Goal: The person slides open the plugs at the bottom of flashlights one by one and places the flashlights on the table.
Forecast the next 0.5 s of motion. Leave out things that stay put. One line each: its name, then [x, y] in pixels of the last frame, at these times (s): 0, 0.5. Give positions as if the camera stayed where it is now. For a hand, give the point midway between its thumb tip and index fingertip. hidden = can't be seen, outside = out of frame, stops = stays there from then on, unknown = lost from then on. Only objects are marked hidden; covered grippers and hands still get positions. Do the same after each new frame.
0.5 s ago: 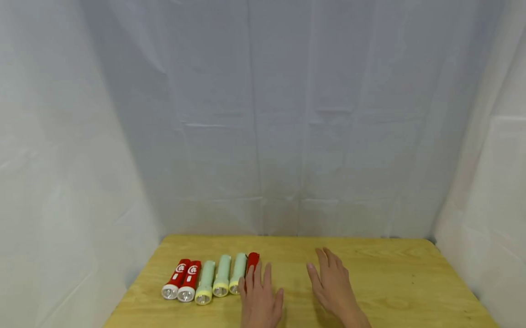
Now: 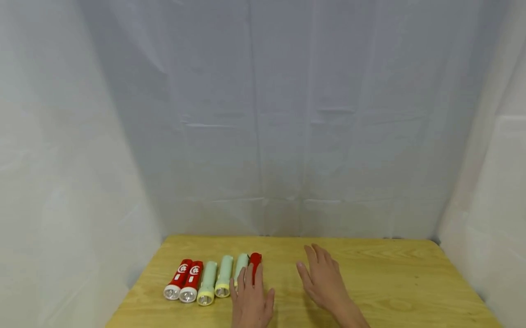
left hand: [260, 271] [248, 275]
right hand: [294, 251] [279, 250]

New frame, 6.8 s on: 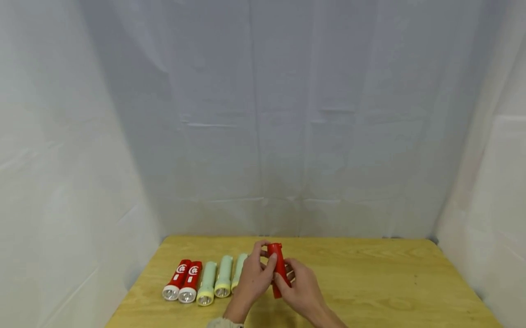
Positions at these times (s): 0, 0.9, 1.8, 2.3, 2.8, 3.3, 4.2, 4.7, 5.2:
red flashlight: [279, 270] [276, 270] [277, 270] [279, 270] [278, 272] [278, 272] [285, 271] [294, 270] [300, 275]
left hand: [268, 245] [266, 245] [268, 245] [269, 245] [269, 245] [271, 246] [275, 245] [281, 246] [288, 253]
right hand: [269, 264] [267, 264] [268, 265] [269, 264] [268, 265] [268, 267] [276, 265] [284, 264] [289, 270]

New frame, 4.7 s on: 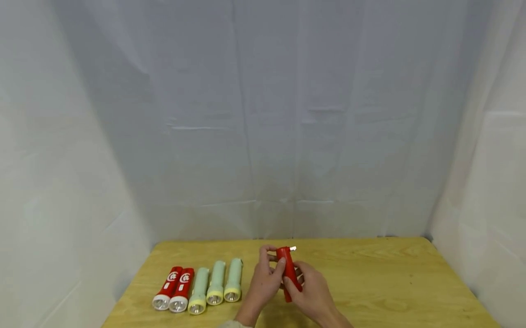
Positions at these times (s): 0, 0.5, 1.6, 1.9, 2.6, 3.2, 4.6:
red flashlight: [288, 273] [294, 279] [308, 287] [309, 288] [310, 289] [313, 292] [315, 294]
left hand: [275, 250] [282, 257] [296, 266] [297, 267] [298, 269] [301, 271] [305, 275]
right hand: [278, 268] [283, 273] [298, 280] [299, 281] [302, 283] [305, 285] [306, 286]

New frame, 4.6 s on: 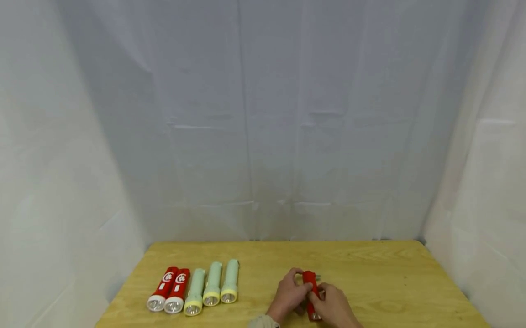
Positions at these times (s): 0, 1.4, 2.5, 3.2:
left hand: [301, 277] [296, 274] [250, 261] [227, 265]
right hand: [302, 288] [309, 279] [275, 259] [246, 265]

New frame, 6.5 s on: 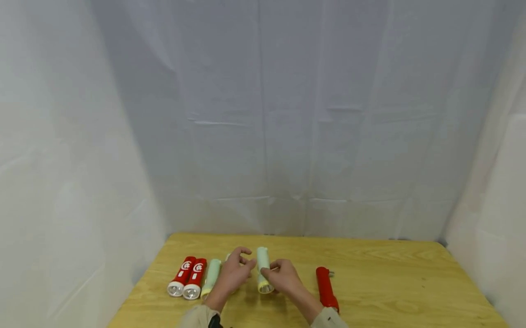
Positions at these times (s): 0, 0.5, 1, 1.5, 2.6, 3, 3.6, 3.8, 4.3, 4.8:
pale green flashlight: [264, 270] [274, 269] [280, 269] [282, 270] stops
left hand: [248, 253] [256, 250] [264, 246] [266, 244] [270, 247] stops
right hand: [258, 265] [266, 265] [272, 265] [275, 265] stops

